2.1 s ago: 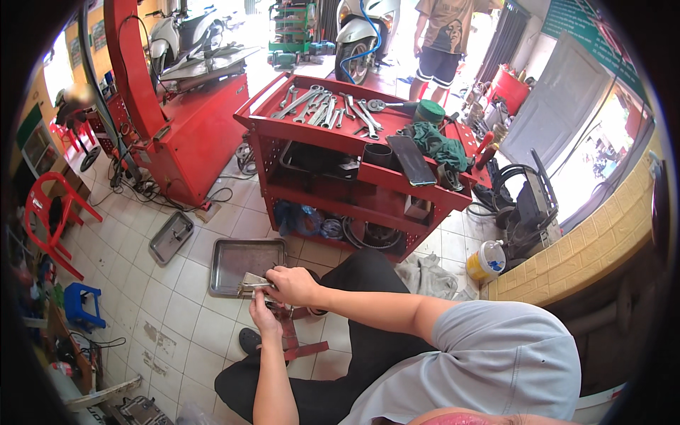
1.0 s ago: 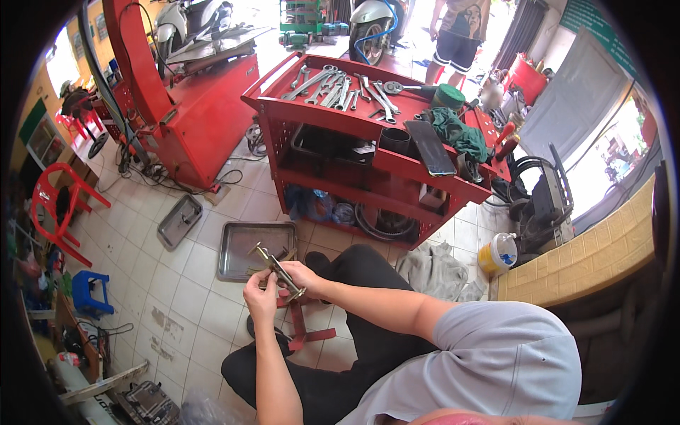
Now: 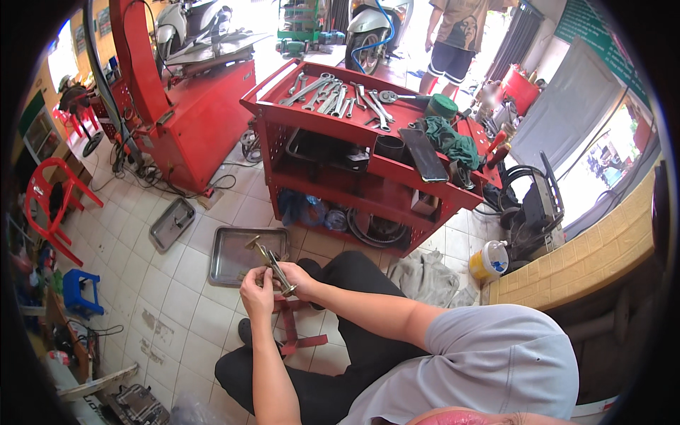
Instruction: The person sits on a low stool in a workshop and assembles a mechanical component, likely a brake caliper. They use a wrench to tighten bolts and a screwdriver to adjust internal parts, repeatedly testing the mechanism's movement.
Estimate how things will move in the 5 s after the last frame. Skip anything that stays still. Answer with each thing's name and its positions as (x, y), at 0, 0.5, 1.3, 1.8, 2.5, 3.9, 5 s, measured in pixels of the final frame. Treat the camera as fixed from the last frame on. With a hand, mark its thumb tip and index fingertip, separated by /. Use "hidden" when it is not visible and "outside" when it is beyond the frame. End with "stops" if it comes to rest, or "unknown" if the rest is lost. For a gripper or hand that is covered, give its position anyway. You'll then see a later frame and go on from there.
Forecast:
brass-coloured metal bracket with pin: (271, 266) (271, 280) (268, 266) (261, 283) (286, 270) (251, 266) (250, 267)
silver ring wrench: (273, 260) (262, 262) (274, 264) (259, 266) (284, 251) (261, 253) (255, 274)
left hand: (267, 270)/(262, 268) (262, 271)/(265, 274) (268, 269)/(266, 267) (254, 272)/(265, 279) (261, 271)/(283, 265) (247, 269)/(254, 268) (255, 273)/(261, 277)
right hand: (272, 265)/(271, 274) (269, 266)/(263, 275) (270, 262)/(267, 270) (266, 270)/(261, 278) (289, 267)/(291, 262) (264, 269)/(263, 261) (267, 274)/(271, 264)

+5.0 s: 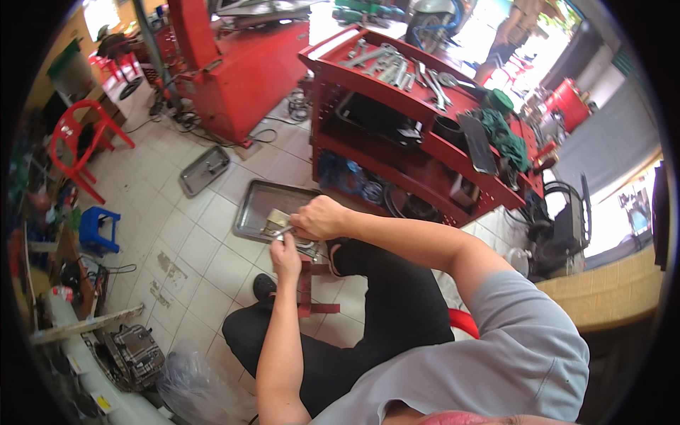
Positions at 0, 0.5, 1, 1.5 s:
silver ring wrench: (286, 231) (289, 226) (286, 230) (297, 220)
right hand: (298, 232)/(304, 223) (303, 232)/(306, 221) (301, 230)/(303, 219) (301, 218)/(307, 211)

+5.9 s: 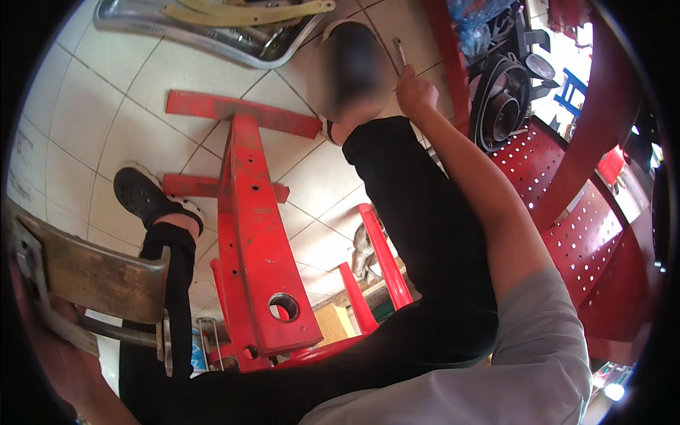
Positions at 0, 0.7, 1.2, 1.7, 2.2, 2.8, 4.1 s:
brass-coloured metal bracket with pin: (96, 278) (82, 249) (90, 243) (86, 211) (70, 238) hidden hidden
silver ring wrench: (404, 57) (356, 22) (350, 17) (365, 17) outside hidden hidden
silver slotted T-shaped plate: (45, 303) (66, 287) (73, 284) (83, 266) (106, 294) (117, 413) (56, 366)
small hex bolt: (23, 256) (56, 247) (65, 239) (77, 206) hidden hidden hidden
right hand: (404, 81)/(410, 75) (357, 40)/(365, 29) (335, 30)/(349, 25) (356, 45)/(365, 43) outside outside/(190, 375) unknown

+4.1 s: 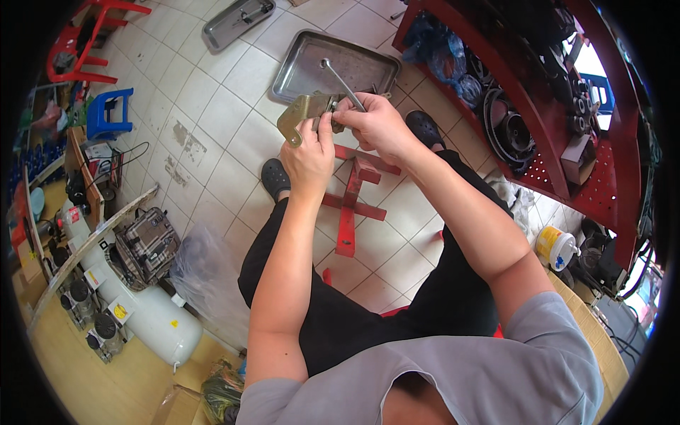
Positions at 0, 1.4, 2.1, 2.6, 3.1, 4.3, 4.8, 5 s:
brass-coloured metal bracket with pin: (304, 113) (306, 115) (306, 116) (306, 117) (306, 116) (297, 104) (285, 106) (312, 104)
silver ring wrench: (344, 85) (351, 82) (339, 84) (349, 83) (334, 86) (370, 79) (376, 47) (337, 64)
silver slotted T-shaped plate: (322, 117) hidden hidden hidden hidden (307, 118) (291, 120) (317, 124)
small hex bolt: (333, 105) (334, 107) (336, 106) (335, 108) (336, 107) (351, 97) hidden hidden
left hand: (328, 114)/(321, 122) (329, 118)/(323, 121) (331, 118)/(323, 124) (329, 118)/(322, 123) (329, 118)/(323, 122) (295, 110)/(298, 119) (281, 112)/(293, 120) (302, 106)/(317, 112)
right hand: (337, 106)/(339, 119) (341, 101)/(341, 114) (340, 105)/(341, 117) (344, 99)/(345, 113) (341, 104)/(341, 116) (361, 97)/(368, 105) (364, 66)/(366, 78) (337, 102)/(345, 96)

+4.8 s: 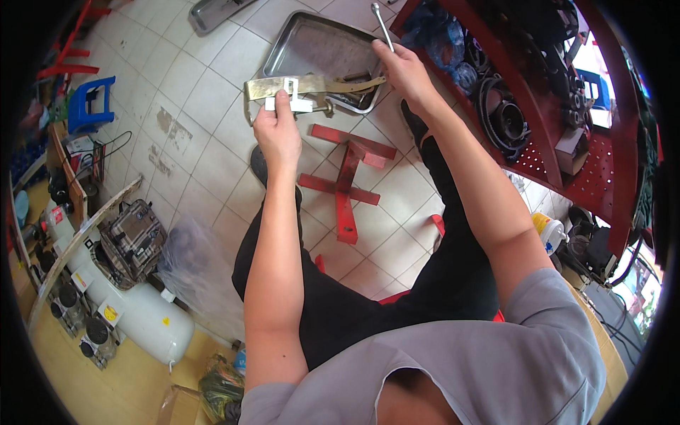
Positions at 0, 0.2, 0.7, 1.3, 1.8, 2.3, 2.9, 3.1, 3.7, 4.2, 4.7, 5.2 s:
brass-coloured metal bracket with pin: (285, 86) (316, 84) (417, 47) (400, 40) (311, 115) (329, 224) (389, 262) (382, 258) (287, 118) (240, 95) (229, 107) (235, 104)
silver ring wrench: (384, 29) (344, 44) (455, 30) (440, 26) (344, 70) (411, 186) (472, 248) (469, 260) (354, 114) (351, 73) (297, 136) (325, 102)
silver slotted T-shaped plate: (291, 101) (320, 104) (345, 88) hidden hidden hidden hidden hidden hidden hidden hidden hidden
left hand: (282, 92)/(292, 101) (306, 86)/(319, 92) (338, 78)/(343, 82) (336, 89)/(330, 86) (291, 107)/(288, 91) (311, 212)/(302, 196) (373, 242)/(367, 218) (362, 224)/(362, 204) (282, 116)/(274, 103) (233, 92)/(230, 71) (216, 106)/(226, 87) (220, 102)/(227, 85)
right hand: (371, 48)/(370, 59) (343, 82)/(350, 77) (430, 51)/(440, 53) (419, 48)/(432, 49) (341, 89)/(335, 107) (406, 202)/(395, 197) (463, 271)/(459, 254) (459, 283)/(463, 256) (354, 141)/(366, 100) (345, 85)/(339, 95) (321, 147)/(319, 135) (335, 130)/(335, 123)

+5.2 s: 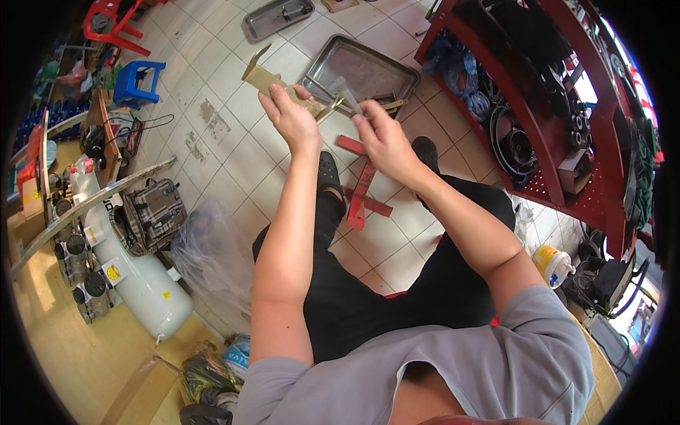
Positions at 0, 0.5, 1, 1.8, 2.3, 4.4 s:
silver ring wrench: (351, 99) (359, 95) (351, 104) (392, 83) (398, 91) hidden
left hand: (272, 86)/(279, 76) (276, 88)/(282, 78) (276, 88)/(282, 80) (282, 89)/(290, 83) (281, 91)/(290, 85) (274, 141)/(284, 132)
right hand: (355, 120)/(357, 117) (356, 120)/(358, 118) (358, 119)/(359, 117) (373, 111)/(358, 110) (373, 110)/(358, 109) unknown

